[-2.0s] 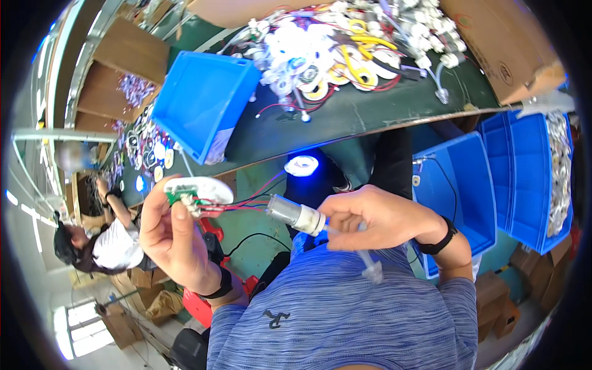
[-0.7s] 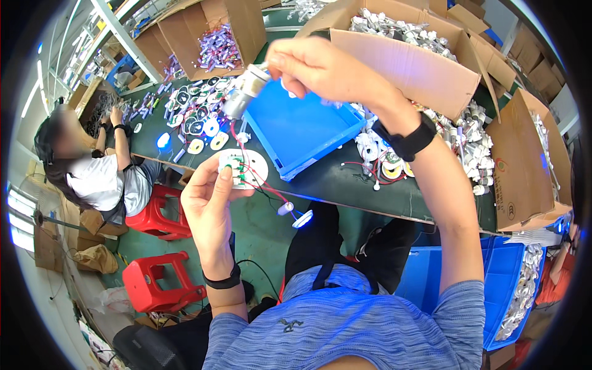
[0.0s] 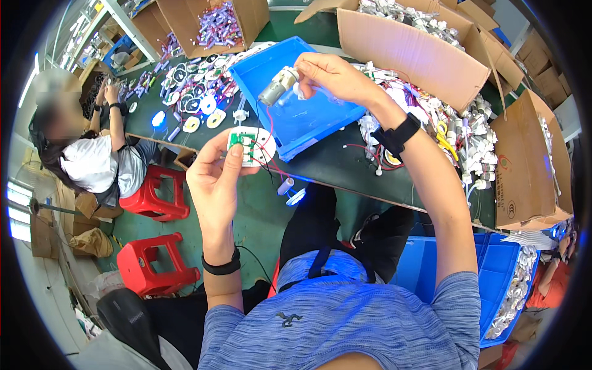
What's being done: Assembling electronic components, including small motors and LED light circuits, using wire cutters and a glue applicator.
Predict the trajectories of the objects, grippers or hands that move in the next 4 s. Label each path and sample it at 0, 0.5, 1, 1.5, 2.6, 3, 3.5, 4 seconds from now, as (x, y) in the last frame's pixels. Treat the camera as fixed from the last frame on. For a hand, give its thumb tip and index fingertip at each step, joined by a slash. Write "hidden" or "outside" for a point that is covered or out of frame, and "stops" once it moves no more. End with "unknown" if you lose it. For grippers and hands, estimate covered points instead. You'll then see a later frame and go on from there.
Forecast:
wired pump motor assembly with round control panel and blue LED: (253, 145) (259, 145) (247, 139) (239, 127) (229, 130) (232, 132) (237, 128) (243, 127)
left hand: (239, 145)/(238, 129) (245, 145)/(245, 129) (232, 140)/(231, 124) (223, 130)/(223, 116) (214, 130)/(214, 118) (216, 130)/(216, 119) (221, 126)/(222, 116) (228, 126)/(228, 115)
right hand: (300, 64)/(302, 81) (303, 68)/(303, 85) (291, 64)/(299, 82) (267, 59)/(270, 72) (254, 62)/(264, 75) (259, 63)/(269, 77) (265, 69)/(278, 82) (274, 66)/(285, 79)

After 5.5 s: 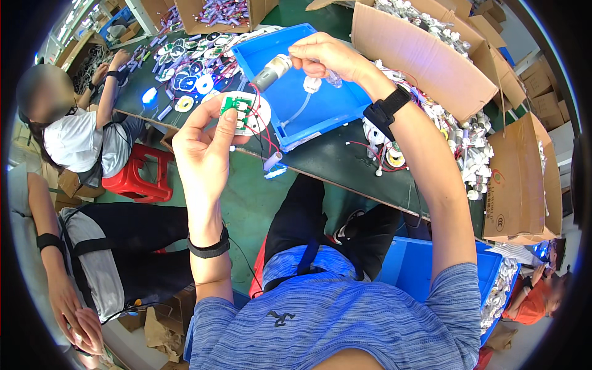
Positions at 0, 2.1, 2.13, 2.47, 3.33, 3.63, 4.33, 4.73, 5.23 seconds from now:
wired pump motor assembly with round control panel and blue LED: (248, 112) (249, 108) (249, 108) (249, 108) (251, 108) (251, 106) (249, 109) (238, 113) (243, 129)
left hand: (233, 109)/(233, 95) (235, 105)/(236, 94) (236, 105)/(236, 94) (236, 105)/(237, 93) (238, 104)/(236, 93) (237, 104)/(236, 91) (237, 107)/(234, 92) (229, 113)/(227, 96) (229, 129)/(228, 114)

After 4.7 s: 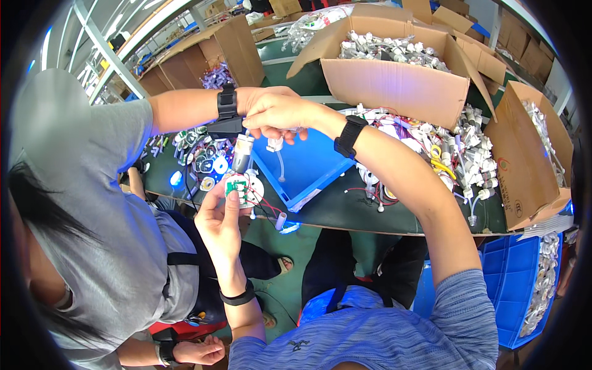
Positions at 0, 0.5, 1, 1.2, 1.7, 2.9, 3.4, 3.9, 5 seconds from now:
wired pump motor assembly with round control panel and blue LED: (244, 190) (251, 201) (261, 210) (263, 210) (260, 205) (255, 197) (252, 192) (251, 190) (254, 187)
left hand: (236, 192)/(233, 179) (239, 203)/(238, 191) (253, 212)/(251, 203) (252, 212)/(251, 203) (249, 207)/(247, 198) (246, 198)/(245, 190) (244, 195)/(243, 187) (242, 191)/(241, 183) (243, 187)/(241, 179)
right hand: (248, 123)/(257, 136) (248, 145)/(256, 141) (286, 188)/(280, 178) (307, 211)/(300, 207) (306, 207)/(299, 203) (287, 148)/(280, 146) (292, 179)/(285, 180) (284, 194)/(281, 190) (294, 209)/(289, 207)

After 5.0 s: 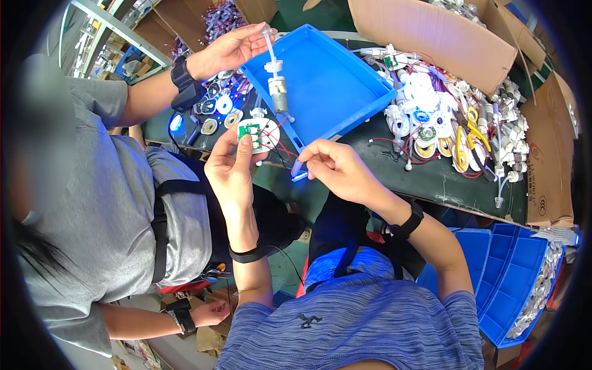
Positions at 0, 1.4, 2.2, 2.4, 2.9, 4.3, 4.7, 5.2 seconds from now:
wired pump motor assembly with round control panel and blue LED: (259, 135) (274, 139) stops
left hand: (246, 136)/(243, 125) (277, 163)/(277, 148) stops
right hand: (309, 162)/(303, 159) (291, 124)/(288, 146) (290, 124)/(285, 147) (289, 124)/(285, 146) (289, 125)/(284, 145) (282, 130)/(280, 145) (284, 132)/(284, 148) (285, 135)/(281, 150)

